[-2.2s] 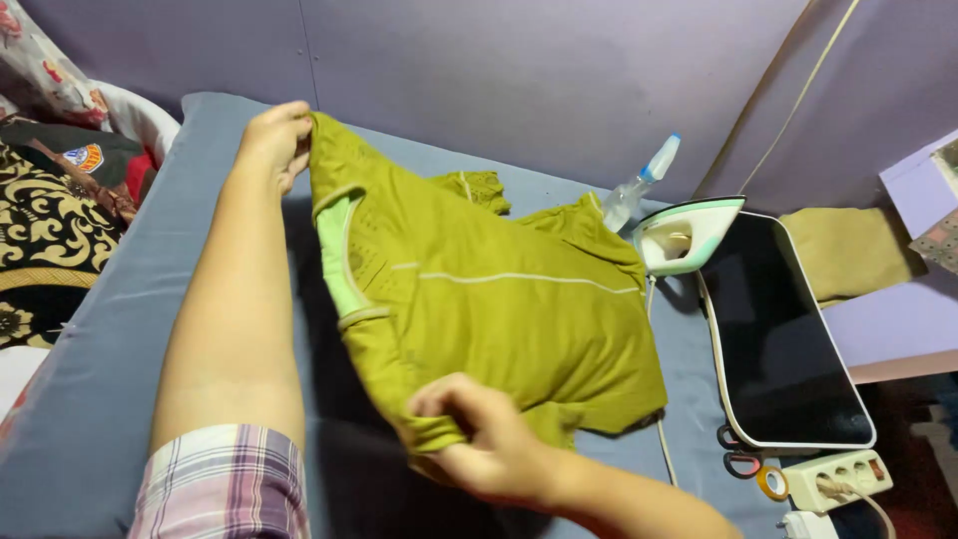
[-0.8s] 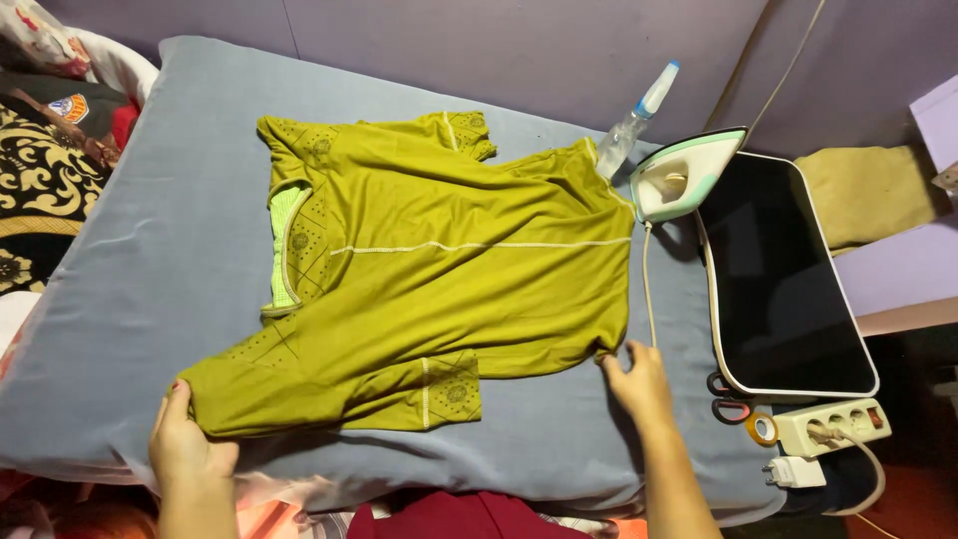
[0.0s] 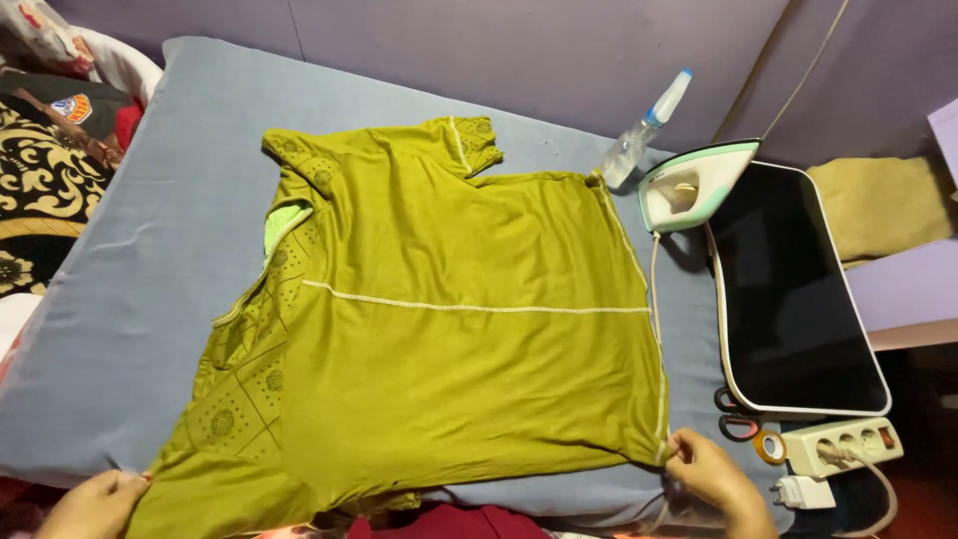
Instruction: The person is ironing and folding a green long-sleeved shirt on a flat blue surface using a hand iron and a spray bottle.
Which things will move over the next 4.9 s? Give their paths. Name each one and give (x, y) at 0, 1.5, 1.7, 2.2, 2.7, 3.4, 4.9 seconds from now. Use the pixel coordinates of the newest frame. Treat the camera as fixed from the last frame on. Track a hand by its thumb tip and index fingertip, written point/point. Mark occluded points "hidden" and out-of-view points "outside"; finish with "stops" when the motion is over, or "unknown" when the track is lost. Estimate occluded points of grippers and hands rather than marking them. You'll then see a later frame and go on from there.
olive green shirt: (442, 314) (425, 312) (419, 317) (414, 319) (421, 307) (417, 310) (412, 309)
clear spray bottle with blue nozzle: (641, 136) (641, 136) (641, 136) (641, 136) (635, 131) (540, 311) (649, 399)
left hand: (155, 464)/(156, 472) (295, 180)/(246, 175) (266, 195)/(247, 193) (219, 217)/(193, 213) (386, 239)/(348, 200) (251, 321)/(224, 318) (174, 324)/(164, 331)
right hand: (675, 449)/(680, 445) (573, 220)/(583, 201) (568, 227)/(584, 207) (576, 236)/(590, 215) (656, 113)/(685, 100) (532, 301)/(544, 254) (632, 357)/(646, 343)

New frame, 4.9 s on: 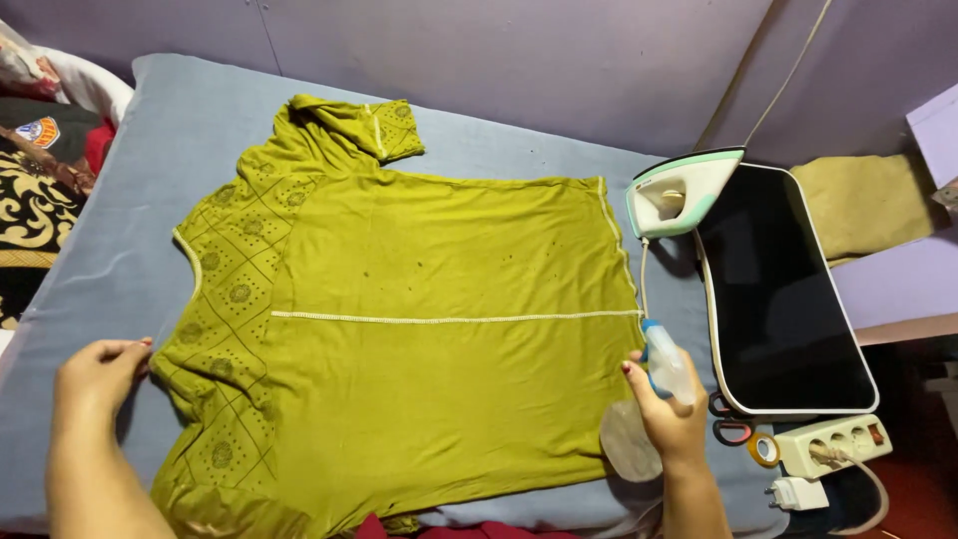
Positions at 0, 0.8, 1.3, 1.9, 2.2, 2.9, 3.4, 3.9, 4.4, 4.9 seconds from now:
olive green shirt: (404, 319) (416, 347) (404, 343) (404, 343) (404, 343) (404, 343) (404, 343) (404, 343) (404, 343) (404, 353)
white and mint iron: (678, 193) (678, 193) (687, 200) (600, 257) (656, 231) (647, 223) (593, 232) (565, 229) (443, 220) (333, 219)
clear spray bottle with blue nozzle: (648, 404) (615, 137) stops
left hand: (159, 350)/(149, 358) (183, 355)/(165, 366) (402, 245)/(379, 225) (513, 233)/(496, 197) (514, 233)/(497, 194) (513, 233)/(495, 195) (481, 230)/(463, 196) (381, 233)/(356, 196) (313, 227)/(284, 197) (196, 210)/(182, 212)
right hand: (629, 362)/(642, 347) (611, 111)/(651, 99) (673, 231)/(698, 233) (610, 239)/(623, 228) (660, 212)/(682, 210) (657, 202)/(679, 201) (595, 218)/(615, 213) (575, 212)/(589, 201) (468, 213)/(469, 194) (359, 216)/(360, 189)

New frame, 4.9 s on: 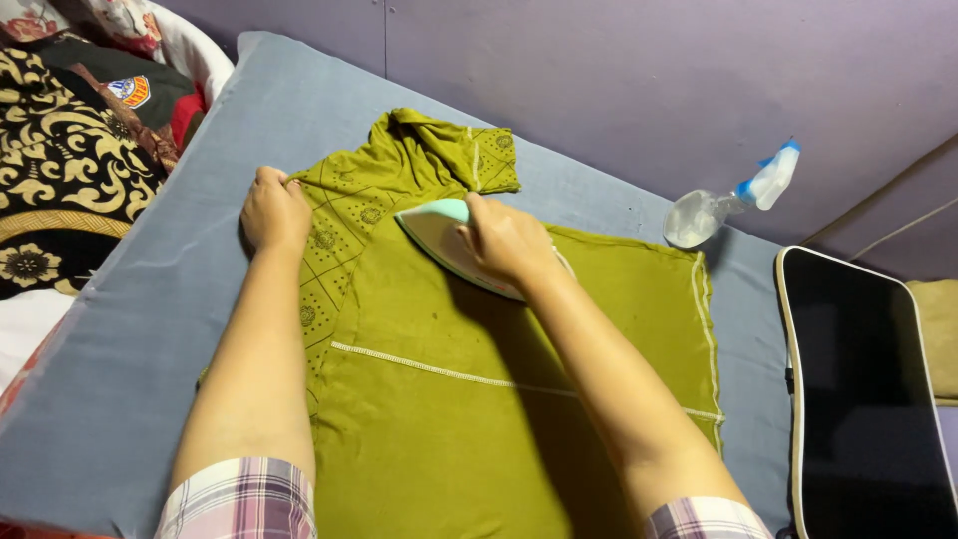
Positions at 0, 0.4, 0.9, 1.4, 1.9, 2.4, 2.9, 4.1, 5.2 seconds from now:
olive green shirt: (464, 373) (465, 367) (467, 369) (458, 368) (462, 365) (461, 363) (457, 356) (462, 350) (431, 329)
white and mint iron: (467, 246) (593, 285) (565, 331) (460, 310) (642, 348) (666, 317) (658, 407) (759, 467) (819, 283)
left hand: (295, 182)/(281, 181) (306, 186)/(284, 182) (265, 217)/(244, 226) (260, 218)/(241, 228) (289, 267)/(258, 277) (268, 269)/(250, 284) (256, 317)/(232, 325) (247, 339)/(198, 340) (200, 370)/(163, 386)
right hand: (464, 231)/(471, 204) (594, 260)/(603, 241) (568, 326)/(574, 300) (455, 292)/(475, 280) (644, 320)/(657, 310) (671, 283)/(694, 285) (677, 377)/(694, 364) (772, 434)/(799, 445) (814, 299)/(834, 301)

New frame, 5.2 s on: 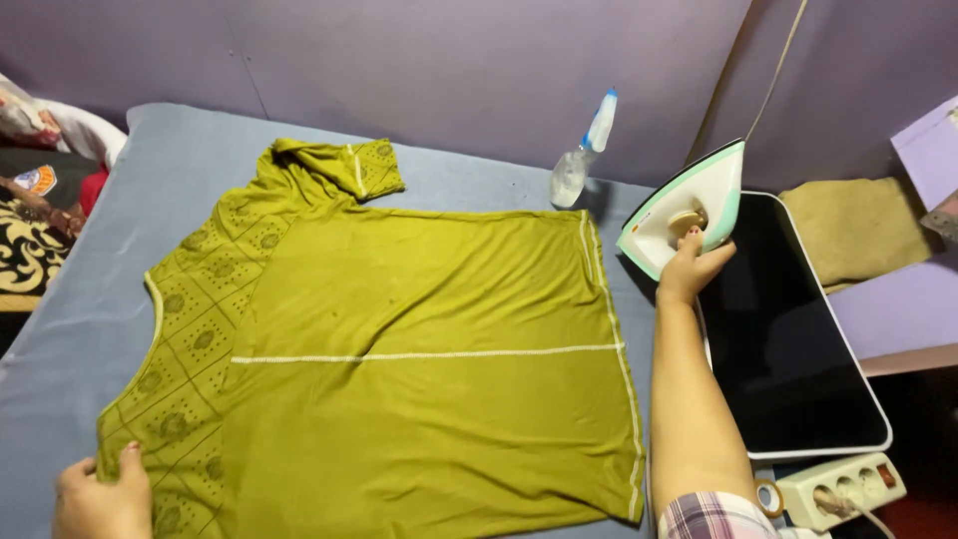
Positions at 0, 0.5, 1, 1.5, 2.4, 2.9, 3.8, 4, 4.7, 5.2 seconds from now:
olive green shirt: (374, 356) (370, 356) (364, 355) (376, 344) (404, 354) (387, 376) stops
white and mint iron: (686, 214) (654, 183) (656, 196) (656, 196) (656, 196) (656, 196) (663, 204) (663, 206) (381, 412) (391, 437)
right hand: (695, 230)/(714, 228) (653, 210)/(677, 207) (596, 299)/(625, 287) (601, 421)/(641, 410) (657, 446)/(680, 446) (589, 255)/(607, 240) (670, 223)/(701, 217) (684, 217)/(704, 210) (408, 395)/(415, 356) (435, 413)/(440, 380)

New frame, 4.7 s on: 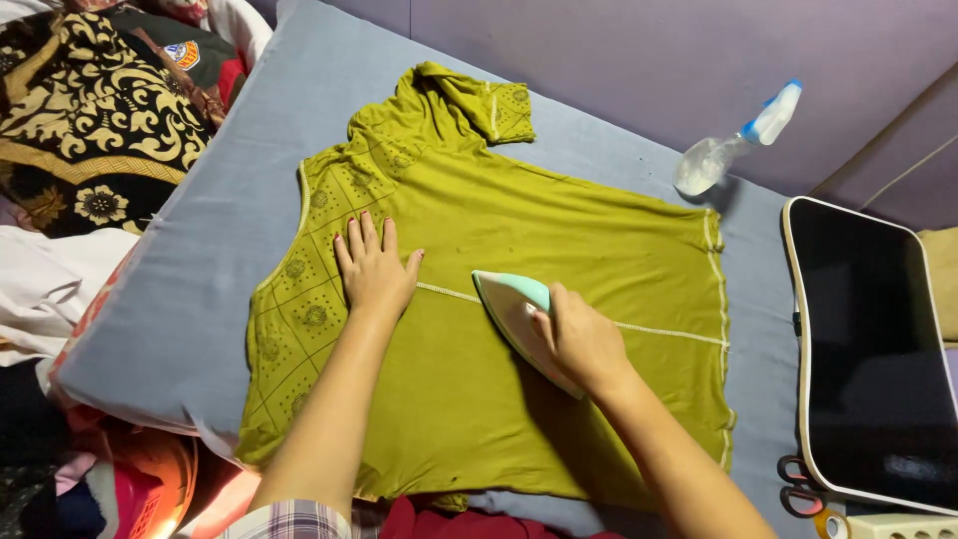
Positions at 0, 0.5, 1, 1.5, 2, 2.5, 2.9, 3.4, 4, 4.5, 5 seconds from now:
white and mint iron: (530, 326) (536, 351) (532, 408) (399, 352) (316, 355) (320, 400) (495, 453) (615, 427) (685, 503) (736, 463) (773, 416)
left hand: (426, 257)/(389, 221) (461, 289)/(444, 247) (315, 308)/(260, 289) (254, 337)/(245, 350) (244, 361)/(235, 372) (225, 385)/(223, 397) (229, 380)/(227, 393) (382, 349)/(342, 325) (522, 371)/(498, 316) (606, 460)/(598, 383) (606, 409)/(596, 344)
right hand: (527, 322)/(541, 288) (547, 345)/(560, 316) (546, 405)/(544, 370) (399, 345)/(427, 326) (308, 354)/(328, 331) (319, 395)/(338, 365) (525, 448)/(534, 423) (630, 413)/(639, 392) (665, 504)/(696, 498) (734, 448)/(755, 449) (770, 396)/(796, 410)

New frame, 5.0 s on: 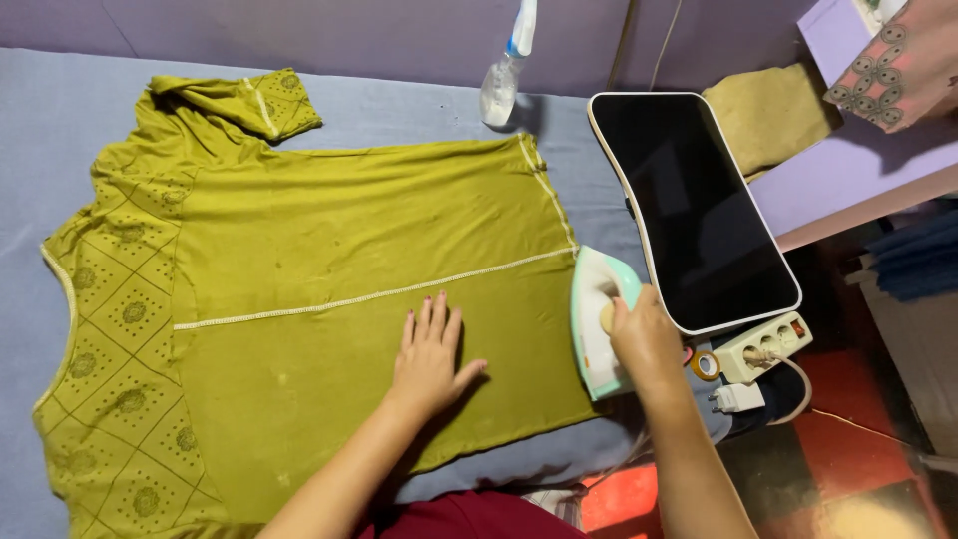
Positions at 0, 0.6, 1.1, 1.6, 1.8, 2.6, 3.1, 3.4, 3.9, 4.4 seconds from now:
white and mint iron: (605, 320) (620, 334) (553, 362) (629, 377) (596, 333) (555, 274) (577, 205) (519, 206) (587, 117) (604, 88)
left hand: (485, 370)/(456, 312) (472, 324)/(439, 273) (468, 322)/(436, 271) (474, 327)/(440, 275) (523, 379)/(497, 315) (498, 301)/(466, 247) (495, 292)/(465, 242) (414, 190)/(382, 158) (409, 187)/(377, 151) (408, 186)/(375, 152)
right hand: (616, 298)/(640, 300) (633, 307)/(660, 310) (559, 347)/(582, 340) (638, 353)/(666, 354) (608, 317)/(636, 311) (565, 256)/(589, 250) (581, 177)/(605, 177) (529, 179)/(550, 173) (593, 117)/(614, 117) (614, 97)/(630, 93)

